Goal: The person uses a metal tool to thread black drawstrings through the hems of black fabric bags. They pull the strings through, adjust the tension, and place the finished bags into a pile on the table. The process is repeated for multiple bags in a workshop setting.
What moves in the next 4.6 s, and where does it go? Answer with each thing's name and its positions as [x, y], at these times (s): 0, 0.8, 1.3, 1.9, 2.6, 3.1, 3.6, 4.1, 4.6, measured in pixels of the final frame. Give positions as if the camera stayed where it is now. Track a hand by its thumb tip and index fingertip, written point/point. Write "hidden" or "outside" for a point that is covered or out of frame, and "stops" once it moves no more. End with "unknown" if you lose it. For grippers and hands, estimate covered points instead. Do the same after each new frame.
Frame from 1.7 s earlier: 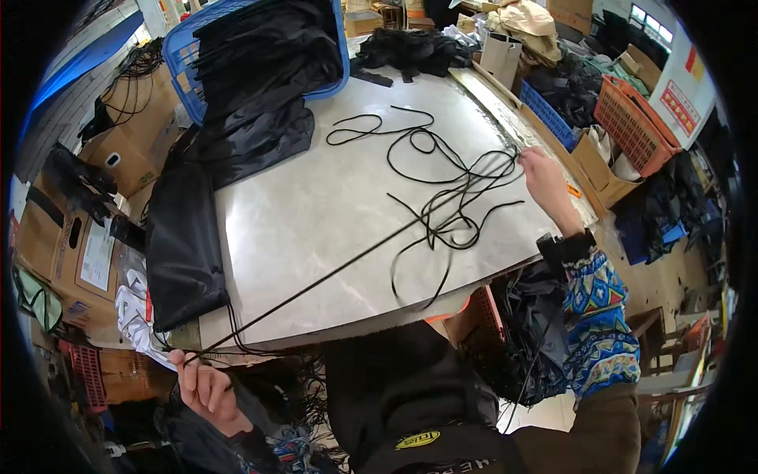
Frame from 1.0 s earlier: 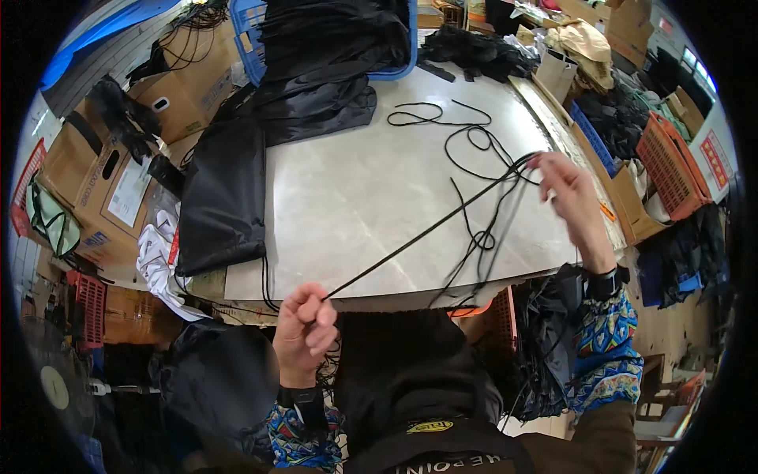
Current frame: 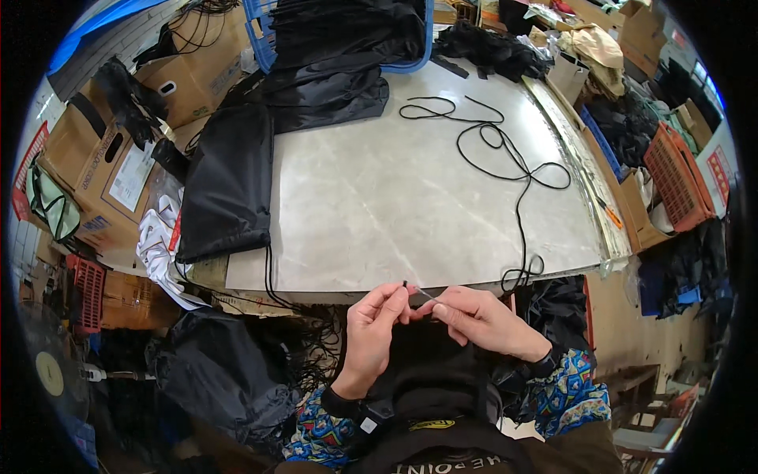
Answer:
black fabric bag: [328, 97] [328, 97] [328, 97] [328, 97] [431, 185] [421, 200] [431, 203] [433, 212] [434, 210]
black drawstring cord: [521, 270] [415, 296] [519, 261] hidden hidden [466, 218] [444, 287] [450, 293] [448, 296]
metal threading tool: [426, 295] [427, 303] [582, 251] [556, 251] [467, 242] [466, 221] [445, 288] [451, 293] [499, 342]
left hand: [403, 291]/[412, 286] [412, 304]/[420, 291] [437, 265]/[439, 265] [376, 174]/[369, 169] [456, 230]/[446, 202] [357, 286]/[357, 281] [423, 300]/[417, 299] [423, 308]/[427, 309] [432, 300]/[440, 297]
right hand: [437, 313]/[425, 315] [441, 319]/[437, 311] [593, 280]/[569, 297] [559, 269]/[556, 260] [476, 257]/[473, 243] [484, 232]/[478, 222] [441, 307]/[444, 300] [452, 304]/[455, 302] [458, 323]/[466, 325]

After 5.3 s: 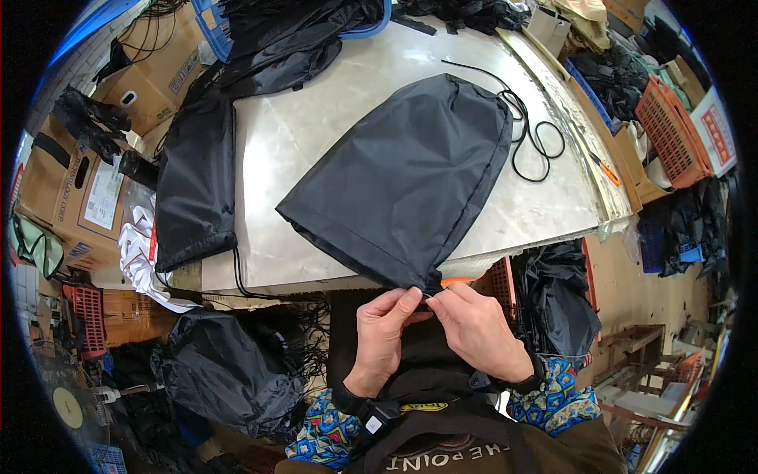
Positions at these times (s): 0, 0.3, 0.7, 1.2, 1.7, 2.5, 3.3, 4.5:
black fabric bag: [400, 184] [400, 174] [370, 185] [362, 174] [351, 158] [355, 167] [457, 178] [353, 162]
black drawstring cord: [423, 281] [421, 284] [431, 296] hidden hidden hidden [590, 294] [290, 266]
metal threading tool: [431, 299] [426, 294] [432, 302] [442, 294] [453, 285] [451, 282] [609, 298] [447, 208]
left hand: [414, 291]/[422, 291] [386, 278]/[391, 279] [354, 263]/[365, 278] [435, 284]/[436, 312] [321, 228]/[349, 247] [235, 214]/[274, 196] [397, 265]/[409, 247] [348, 229]/[356, 240]
right hand: [435, 306]/[445, 309] [448, 317]/[440, 289] [458, 314]/[452, 295] [459, 289]/[455, 293] [459, 291]/[449, 297] [460, 284]/[453, 297] [589, 237]/[578, 218] [450, 225]/[449, 220]

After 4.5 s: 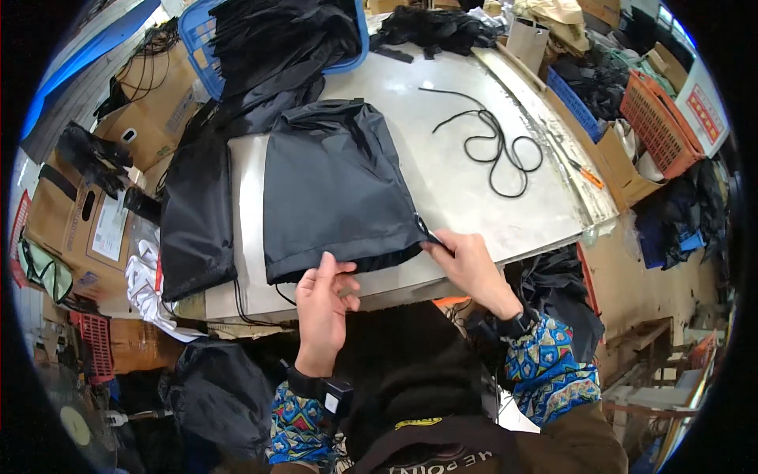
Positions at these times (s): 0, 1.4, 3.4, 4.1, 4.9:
black fabric bag: [338, 196] [322, 220] [391, 196] [458, 192] [413, 203]
black drawstring cord: [284, 294] [276, 316] [277, 262] [514, 291] [310, 262]
metal threading tool: [426, 232] [452, 332] [260, 181] hidden hidden
left hand: [334, 258]/[343, 268] [374, 286]/[381, 295] [396, 281]/[391, 288] [383, 277]/[391, 281] [386, 277]/[388, 268]
right hand: [430, 248]/[430, 244] [413, 321]/[426, 324] [429, 314]/[425, 312] unknown

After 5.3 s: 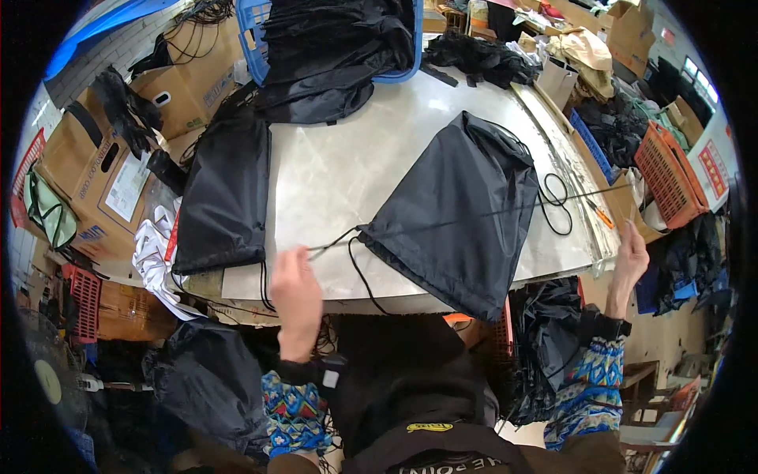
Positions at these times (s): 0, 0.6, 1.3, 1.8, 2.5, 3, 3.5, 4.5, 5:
black fabric bag: [459, 216] [409, 221] [403, 193] [359, 182] stops
black drawstring cord: [409, 229] [287, 251] stops
black drawstring cord: [554, 199] [554, 199] [554, 199] [548, 177] [511, 235] [456, 255] [447, 260] [387, 278] [377, 316]
metal threading tool: [630, 196] [440, 268] [452, 258] hidden hidden hidden [398, 265] [574, 241] [417, 318]
left hand: [296, 260]/[296, 249] [350, 245]/[341, 226] [310, 248]/[315, 232] [412, 274]/[421, 255] [313, 317]/[322, 311] [378, 276]/[393, 272] [406, 292]/[419, 290] [278, 289]/[295, 267] [362, 305]/[370, 297]
right hand: [628, 227]/[628, 221] [458, 288]/[461, 261] [483, 272]/[479, 252] [501, 213]/[504, 217] [593, 188]/[595, 191] [470, 252]/[467, 269] [419, 308]/[409, 298] [544, 260]/[542, 272] [442, 338]/[432, 336]

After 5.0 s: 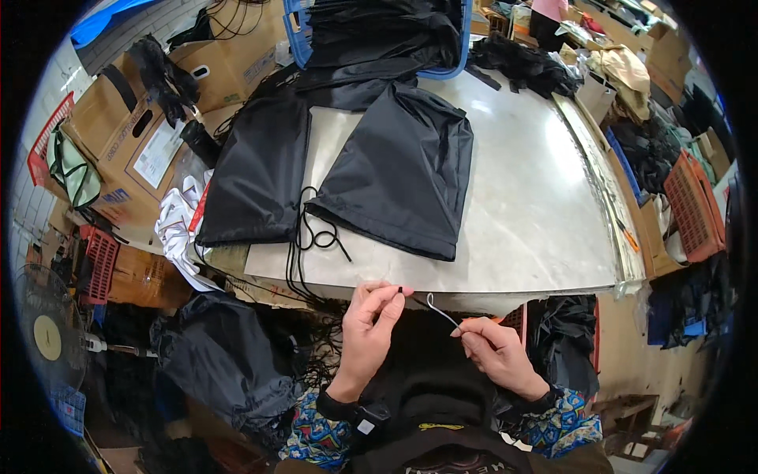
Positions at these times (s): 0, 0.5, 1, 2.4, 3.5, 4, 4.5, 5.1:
black fabric bag: [397, 175] [397, 175] [397, 175] [408, 194] [410, 175] [448, 199] [490, 160] [519, 212]
black drawstring cord: [426, 306] [427, 307] [423, 307] [464, 271] [508, 283] [457, 225] [391, 159] [574, 276]
metal threading tool: [445, 315] [443, 318] [440, 328] [445, 268] [510, 297] [516, 301] [393, 25] [630, 299]
left hand: [394, 295]/[402, 289] [416, 314]/[425, 312] [417, 314]/[429, 309] [429, 281]/[434, 288] [448, 256]/[445, 269] [487, 280]/[484, 301] [495, 269]/[483, 274] [449, 270]/[452, 267]
right hand: [467, 339]/[457, 336] [465, 341]/[456, 341] [462, 344]/[459, 333] [452, 291]/[456, 282] [541, 319]/[540, 308] [523, 314]/[524, 309] [518, 296]/[518, 284] [668, 294]/[659, 282]

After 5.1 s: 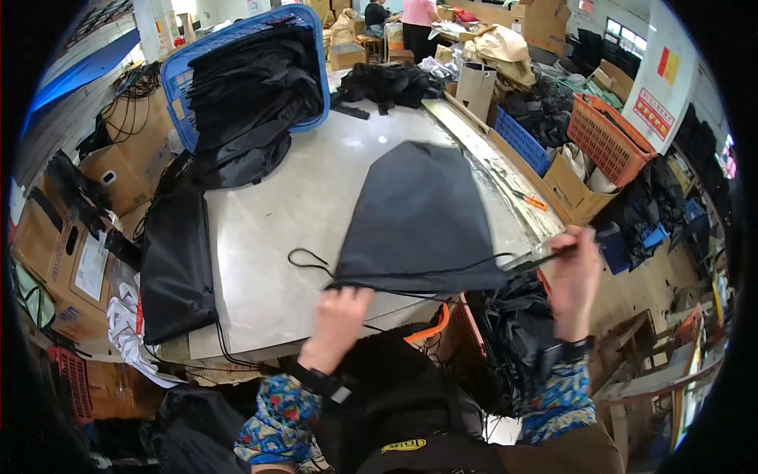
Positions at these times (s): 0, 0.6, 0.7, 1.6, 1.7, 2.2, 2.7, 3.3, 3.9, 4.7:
black fabric bag: [417, 223] [328, 223] [331, 222] [326, 246] [326, 245] [323, 249] [306, 259] [397, 257] [400, 309] [339, 300]
black drawstring cord: [474, 263] [422, 268] [418, 277] [370, 319] [373, 328] [453, 347] [392, 329] [394, 354] [364, 151] [413, 186]
metal threading tool: [547, 257] [447, 222] [409, 234] [416, 322] [438, 338] [477, 348] [400, 333] [322, 267] [364, 155] hidden
left hand: [357, 303]/[359, 299] [396, 273]/[374, 236] [395, 298]/[386, 268] [345, 328]/[350, 337] [344, 326]/[348, 335] [360, 327]/[362, 338] [331, 317]/[337, 332] [358, 314]/[357, 338] [352, 350]/[347, 338] [254, 233]/[259, 247]
right hand: [588, 233]/[573, 228] [448, 238]/[438, 248] [413, 246]/[406, 257] [395, 318]/[393, 308] [397, 331]/[399, 325] [381, 345]/[376, 329] [420, 343]/[409, 325] [407, 368]/[399, 376] [355, 177]/[345, 179] [571, 179]/[565, 156]

